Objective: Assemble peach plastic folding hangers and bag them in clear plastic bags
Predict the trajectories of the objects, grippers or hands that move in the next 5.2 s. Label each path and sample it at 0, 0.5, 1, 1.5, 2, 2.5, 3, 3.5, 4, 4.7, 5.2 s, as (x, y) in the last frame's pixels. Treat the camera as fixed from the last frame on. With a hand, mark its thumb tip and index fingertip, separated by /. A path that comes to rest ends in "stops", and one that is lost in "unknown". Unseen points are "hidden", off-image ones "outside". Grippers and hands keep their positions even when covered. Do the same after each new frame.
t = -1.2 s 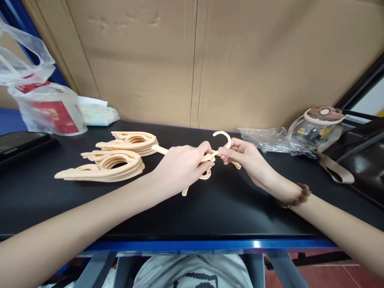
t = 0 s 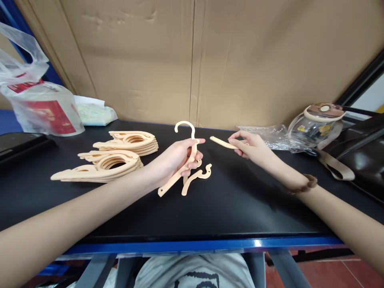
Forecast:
peach folding hanger with hook: (190, 159) (194, 163) (196, 161) (201, 164) (203, 167) (205, 169) (205, 170) (204, 170) (220, 142) (225, 141) (243, 150)
peach plastic hanger arm: (228, 145) (233, 142) (227, 156) (226, 163) (227, 168) (230, 171) (229, 175) (226, 171) (241, 147) (254, 150) (286, 170)
left hand: (200, 142)/(205, 142) (206, 149)/(209, 148) (209, 148)/(212, 146) (219, 154)/(220, 164) (217, 159)/(222, 168) (215, 163)/(222, 165) (216, 164)/(220, 169) (216, 164)/(216, 167) (202, 150)/(206, 148) (202, 147)/(207, 148) (213, 168)/(202, 160)
right hand: (229, 141)/(230, 145) (233, 136)/(234, 142) (219, 154)/(229, 165) (216, 165)/(216, 171) (217, 172)/(213, 178) (218, 176)/(215, 183) (215, 179)/(215, 187) (212, 174)/(223, 186) (224, 142)/(228, 149) (225, 144)/(225, 127) (223, 153)/(219, 153)

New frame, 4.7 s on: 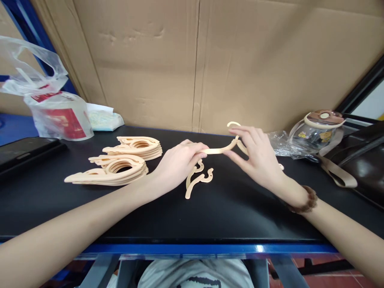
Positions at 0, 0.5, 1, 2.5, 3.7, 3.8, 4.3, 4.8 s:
peach folding hanger with hook: (227, 147) (244, 156) (246, 158) (244, 159) (242, 155) (242, 155) (241, 155) (240, 160)
peach plastic hanger arm: (255, 156) (287, 176) (286, 177) hidden (283, 175) (282, 174) (277, 172) (273, 169)
small peach hanger clip: (199, 178) (199, 178) (204, 178) (205, 153) (200, 149) (199, 147) (200, 155) (204, 164)
left hand: (205, 152)/(210, 154) (216, 173)/(205, 164) (212, 178)/(211, 179) (206, 151)/(202, 160) (202, 150)/(195, 161) (203, 147)/(197, 160) (219, 161)/(195, 164) (217, 166)/(199, 175)
right hand: (227, 150)/(227, 133) (225, 159)/(221, 158) (225, 160)/(228, 162) (224, 162)/(223, 163) (223, 155)/(228, 158) (223, 154)/(227, 157) (223, 157)/(223, 159) (221, 167)/(219, 169)

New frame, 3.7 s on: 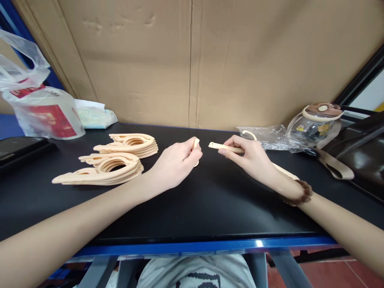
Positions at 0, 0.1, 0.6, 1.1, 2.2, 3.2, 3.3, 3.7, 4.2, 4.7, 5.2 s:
peach folding hanger with hook: (240, 150) (240, 149) (238, 150) (238, 155) (239, 161) (240, 161) (239, 160) (240, 161) (240, 160) (214, 159) (226, 160)
peach plastic hanger arm: (282, 170) (281, 169) (275, 166) (271, 163) (286, 164) (281, 162) (277, 159) (279, 167) (275, 169) hidden hidden
small peach hanger clip: (196, 145) (194, 142) (196, 151) (200, 160) (199, 165) (204, 154) (207, 155) (209, 157) (213, 162) hidden hidden
left hand: (199, 146)/(191, 158) (199, 143)/(193, 156) (215, 157)/(191, 161) (214, 162)/(196, 172) (209, 167)/(192, 174) (204, 153)/(203, 156) (205, 155)/(206, 158) (204, 156)/(204, 164) (214, 176)/(217, 164) (198, 153)/(203, 150) (195, 163)/(189, 167)
right hand: (220, 150)/(225, 153) (220, 150)/(225, 152) (220, 153)/(220, 155) (218, 163)/(216, 165) (216, 168)/(211, 168) (213, 175)/(213, 166) (212, 176)/(211, 161) (212, 175)/(208, 155) (212, 171)/(222, 163) (216, 162)/(219, 161) (216, 161)/(220, 160)

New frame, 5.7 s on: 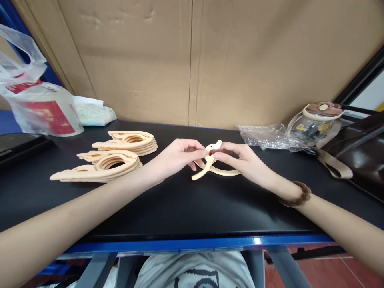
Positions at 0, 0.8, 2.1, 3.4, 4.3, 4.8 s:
peach folding hanger with hook: (222, 170) (187, 165) (174, 158) (172, 159) (171, 161) (171, 162)
peach plastic hanger arm: hidden (218, 183) (207, 167) (202, 167) (201, 169) (205, 172)
small peach hanger clip: hidden (189, 154) (177, 144) (174, 140) (172, 142) (173, 145)
small peach hanger clip: (206, 162) (233, 148) (233, 164) (226, 167) (223, 169) (224, 171)
left hand: (211, 151)/(209, 158) (228, 192)/(225, 174) (220, 169)/(207, 171) (220, 166)/(217, 171) (222, 170)/(213, 172) (224, 173)/(214, 173)
right hand: (214, 155)/(210, 159) (226, 154)/(223, 151) (224, 158)/(242, 169) (221, 160)/(236, 176) (222, 170)/(235, 179) (223, 173)/(232, 180)

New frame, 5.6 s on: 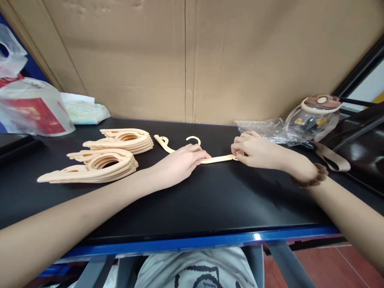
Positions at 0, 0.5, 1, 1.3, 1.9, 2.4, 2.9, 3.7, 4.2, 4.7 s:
peach folding hanger with hook: (183, 154) (185, 160) (204, 164) (211, 167) (204, 161) (201, 162) (201, 162) (196, 154) (97, 148) (91, 159)
peach plastic hanger arm: (214, 159) (218, 166) (223, 164) (227, 163) (215, 155) hidden hidden hidden hidden hidden
small peach hanger clip: (235, 154) (228, 153) (229, 154) (224, 152) hidden hidden hidden hidden hidden hidden
left hand: (201, 159)/(211, 162) (208, 164)/(218, 166) (211, 162)/(210, 148) (201, 167)/(212, 150) (206, 170)/(210, 150) (208, 171)/(202, 154) (207, 172)/(201, 154) (204, 163)/(197, 145) (80, 156)/(94, 138) (86, 173)/(103, 149)
right hand: (237, 152)/(239, 159) (229, 152)/(232, 158) (230, 157)/(220, 159) (230, 146)/(226, 147) (215, 172)/(213, 163) (209, 186)/(199, 169) (211, 189)/(199, 170) (225, 145)/(219, 136) (215, 165)/(210, 160) (214, 170)/(207, 166)

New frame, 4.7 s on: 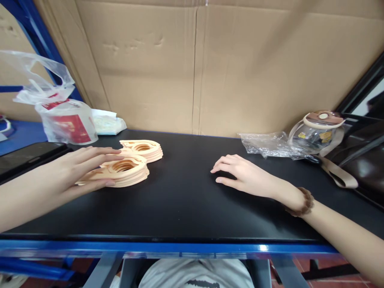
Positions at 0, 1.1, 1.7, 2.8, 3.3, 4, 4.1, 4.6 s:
peach folding hanger: (137, 146) (137, 146) (137, 146) (137, 146) (137, 146) (142, 134) (148, 117) (219, 160)
left hand: (111, 177)/(124, 158) (200, 179)/(198, 162) (191, 177)/(198, 163) (192, 180)/(200, 164) (144, 145)/(151, 128) (156, 136)/(159, 127) (162, 123)/(163, 107) (230, 165)/(224, 145)
right hand: (218, 180)/(211, 176) (219, 178)/(215, 164) (221, 173)/(215, 163) (222, 175)/(214, 165) (222, 176)/(215, 165) (221, 175)/(214, 165) (219, 175)/(213, 163) (222, 153)/(219, 160)

